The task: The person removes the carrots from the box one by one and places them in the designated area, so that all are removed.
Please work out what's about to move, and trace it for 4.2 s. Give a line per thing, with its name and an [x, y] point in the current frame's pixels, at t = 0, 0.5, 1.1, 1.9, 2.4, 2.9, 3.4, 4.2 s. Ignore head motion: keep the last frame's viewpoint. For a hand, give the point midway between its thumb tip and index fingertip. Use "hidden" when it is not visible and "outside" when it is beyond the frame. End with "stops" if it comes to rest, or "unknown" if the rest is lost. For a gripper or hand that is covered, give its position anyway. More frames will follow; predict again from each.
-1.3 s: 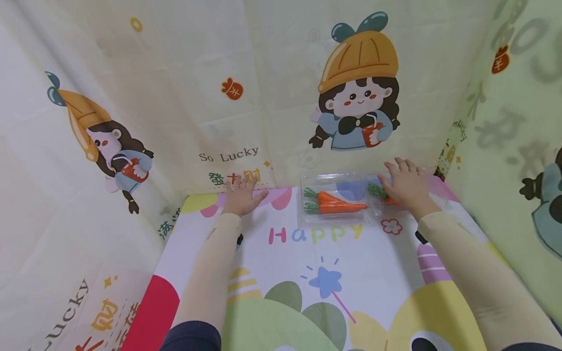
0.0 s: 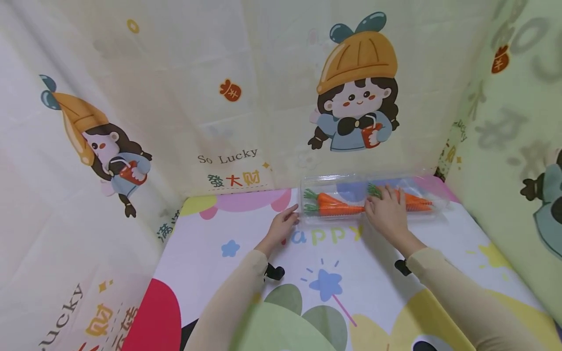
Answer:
clear plastic clamshell box: [335, 200] [330, 207] [325, 216] [328, 233] [327, 235] [326, 238] stops
orange toy carrot: [335, 209] [331, 215] [326, 229] [329, 246] [328, 249] stops
orange toy carrot: [331, 201] [327, 207] [325, 219] [325, 235] [324, 237] [323, 238] stops
left hand: [297, 211] [293, 219] [289, 232] [290, 261] [290, 268] [290, 271] [289, 271] [288, 258]
right hand: [370, 203] [366, 211] [365, 224] [368, 248] [369, 251] [369, 255] [368, 254] [372, 260]

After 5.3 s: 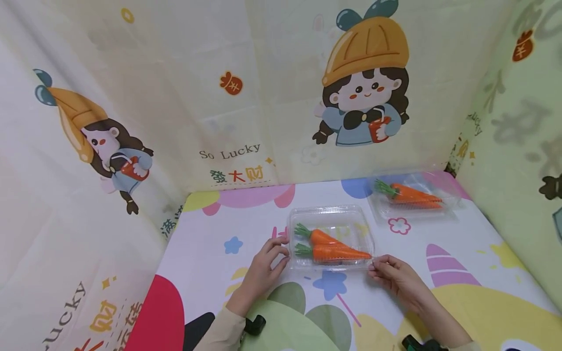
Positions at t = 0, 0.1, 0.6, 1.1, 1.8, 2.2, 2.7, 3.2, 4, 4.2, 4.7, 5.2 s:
left hand: [288, 260] [287, 258] [287, 238] [285, 223] [286, 211] [287, 212] [291, 217] [291, 223] [287, 239] [287, 244] stops
right hand: [375, 265] [374, 262] [373, 256] [373, 250] [372, 248] [372, 248] [372, 250] [373, 251] [374, 250] [368, 249] [344, 257] [330, 261]

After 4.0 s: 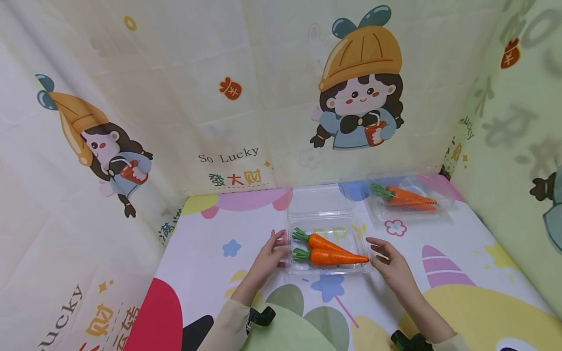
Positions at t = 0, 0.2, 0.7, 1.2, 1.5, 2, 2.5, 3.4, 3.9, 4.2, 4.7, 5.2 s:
orange toy carrot: [329, 257] [329, 257] [329, 257] [328, 258] [328, 259] [328, 260] [327, 249] [332, 244] [340, 245] [347, 245] [366, 248] [385, 258]
right hand: [370, 251] [365, 250] [342, 258] [328, 263] [323, 262] [321, 261] [323, 248] [339, 233] [346, 234] [353, 233] [372, 237] [388, 248]

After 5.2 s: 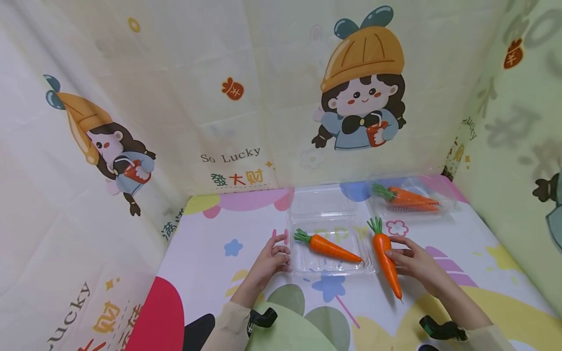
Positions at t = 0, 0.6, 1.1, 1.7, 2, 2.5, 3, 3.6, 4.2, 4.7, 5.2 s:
right hand: [390, 249] [396, 252] [395, 252] [391, 242] [384, 236] [356, 230] [332, 249] [327, 252] [326, 251] stops

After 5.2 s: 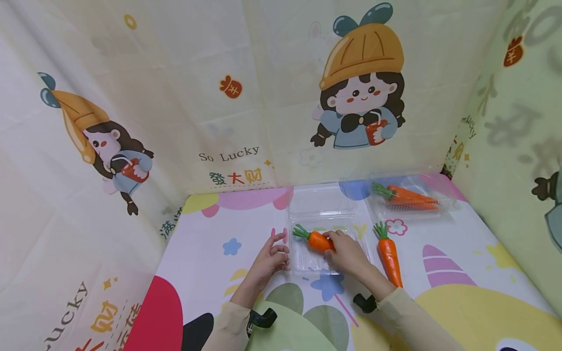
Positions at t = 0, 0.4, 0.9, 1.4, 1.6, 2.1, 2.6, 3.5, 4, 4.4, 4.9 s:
orange toy carrot: [327, 245] [327, 238] [327, 225] [332, 221] [327, 227] [329, 230] [335, 231] [365, 243] [386, 248] [407, 256] [409, 259]
right hand: [326, 247] [326, 241] [328, 226] [334, 223] [331, 225] [332, 227] [339, 228] [370, 240] [392, 248] [413, 254] [415, 257]

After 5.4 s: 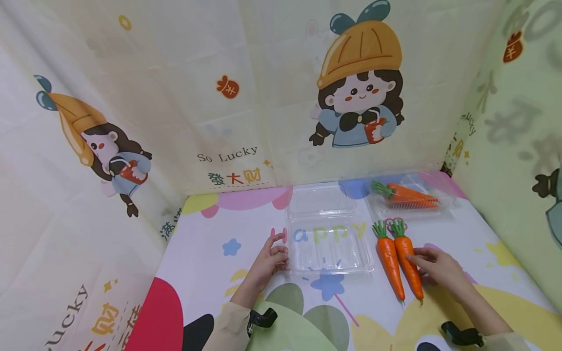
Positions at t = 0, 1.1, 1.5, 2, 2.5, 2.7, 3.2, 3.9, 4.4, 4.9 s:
clear plastic clamshell box: [327, 239] [327, 239] [317, 241] [317, 241] [318, 241] [318, 241] [314, 241] [297, 243] [287, 243] [281, 245]
closed clear box of carrots: [410, 195] [410, 195] [410, 195] [410, 196] [408, 196] [408, 196] [405, 197] [386, 198] [375, 199] [363, 199]
left hand: [286, 246] [282, 248] [277, 248] [308, 254] [327, 277] [327, 278] [322, 279] [302, 279] [292, 280] [284, 281]
right hand: [415, 257] [448, 223] [463, 207] [438, 202] [428, 204] [428, 203] [423, 204] [403, 205] [390, 206] [378, 206]

